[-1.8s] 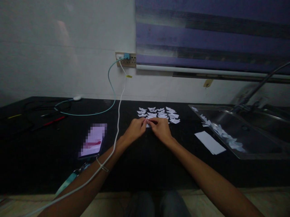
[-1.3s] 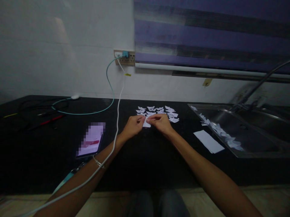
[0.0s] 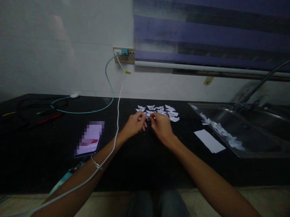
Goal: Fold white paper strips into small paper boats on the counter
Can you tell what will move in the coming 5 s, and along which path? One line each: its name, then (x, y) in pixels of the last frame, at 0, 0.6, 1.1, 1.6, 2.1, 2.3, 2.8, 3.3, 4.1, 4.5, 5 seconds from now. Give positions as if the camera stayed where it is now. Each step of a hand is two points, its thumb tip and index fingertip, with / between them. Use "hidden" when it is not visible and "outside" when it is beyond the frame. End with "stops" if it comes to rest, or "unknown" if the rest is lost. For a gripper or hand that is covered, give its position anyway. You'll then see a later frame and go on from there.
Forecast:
folded white paper piece: (148, 119) (147, 122) (148, 117) (142, 113) (143, 114) (142, 113) (146, 115) (147, 115) (147, 114) (145, 114) (144, 115)
left hand: (147, 116)/(147, 120) (145, 118)/(146, 119) (148, 116)/(144, 126) (145, 115)/(143, 124) (143, 116)/(144, 120) (143, 111)/(142, 124) (143, 112)/(146, 120) (145, 114)/(146, 119) (145, 114)/(145, 109) (144, 114)/(143, 109) (143, 112)/(144, 115)
right hand: (151, 117)/(149, 119) (148, 122)/(148, 123) (151, 112)/(151, 110) (148, 121)/(143, 113) (148, 122)/(140, 117) (148, 117)/(144, 112) (146, 118)/(147, 120) (150, 113)/(148, 114) (149, 114)/(152, 113) (149, 115)/(150, 113) (150, 115)/(147, 114)

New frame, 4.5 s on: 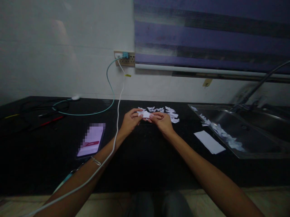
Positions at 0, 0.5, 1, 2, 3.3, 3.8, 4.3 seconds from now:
left hand: (145, 116)/(143, 111) (144, 113)/(145, 117) (145, 114)/(146, 119) (147, 121)/(146, 121) (146, 118)/(144, 119) (146, 115)/(144, 123) (145, 115)/(143, 123)
right hand: (149, 116)/(150, 115) (150, 116)/(148, 115) (149, 120)/(147, 116) (149, 119)/(154, 117) (148, 117)/(147, 117) (147, 117)/(148, 118) (145, 118)/(145, 120)

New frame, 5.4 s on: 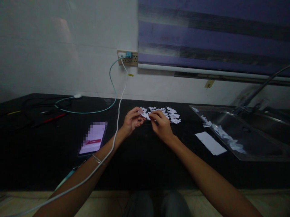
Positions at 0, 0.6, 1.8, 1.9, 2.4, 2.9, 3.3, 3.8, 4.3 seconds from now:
folded white paper piece: (146, 115) (147, 118) (148, 117) (148, 117) (149, 118) (149, 119) (147, 120) (147, 121) (146, 123)
left hand: (142, 112)/(142, 113) (146, 117)/(146, 116) (145, 113)/(146, 114) (145, 111)/(147, 114) (147, 117)/(145, 124) (147, 117)/(145, 126) (144, 120)/(141, 127) (150, 120)/(145, 126) (147, 123)/(144, 127)
right hand: (152, 119)/(147, 116) (150, 117)/(150, 115) (149, 117)/(150, 118) (150, 116)/(151, 119) (150, 117)/(151, 121) (150, 118)/(152, 121) (148, 121)/(148, 118) (146, 125)/(145, 121) (148, 125)/(146, 125)

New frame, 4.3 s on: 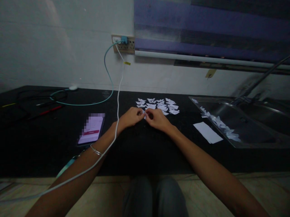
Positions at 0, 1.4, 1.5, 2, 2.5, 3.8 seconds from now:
left hand: (145, 114)/(142, 118) (146, 107)/(142, 118) (146, 106)/(143, 117) (146, 109)/(140, 118) (147, 108)/(145, 117) (148, 111)/(145, 120)
right hand: (146, 116)/(144, 116) (143, 118)/(142, 106) (143, 118)/(142, 105) (146, 115)/(141, 111) (146, 112)/(144, 113) (146, 113)/(147, 114)

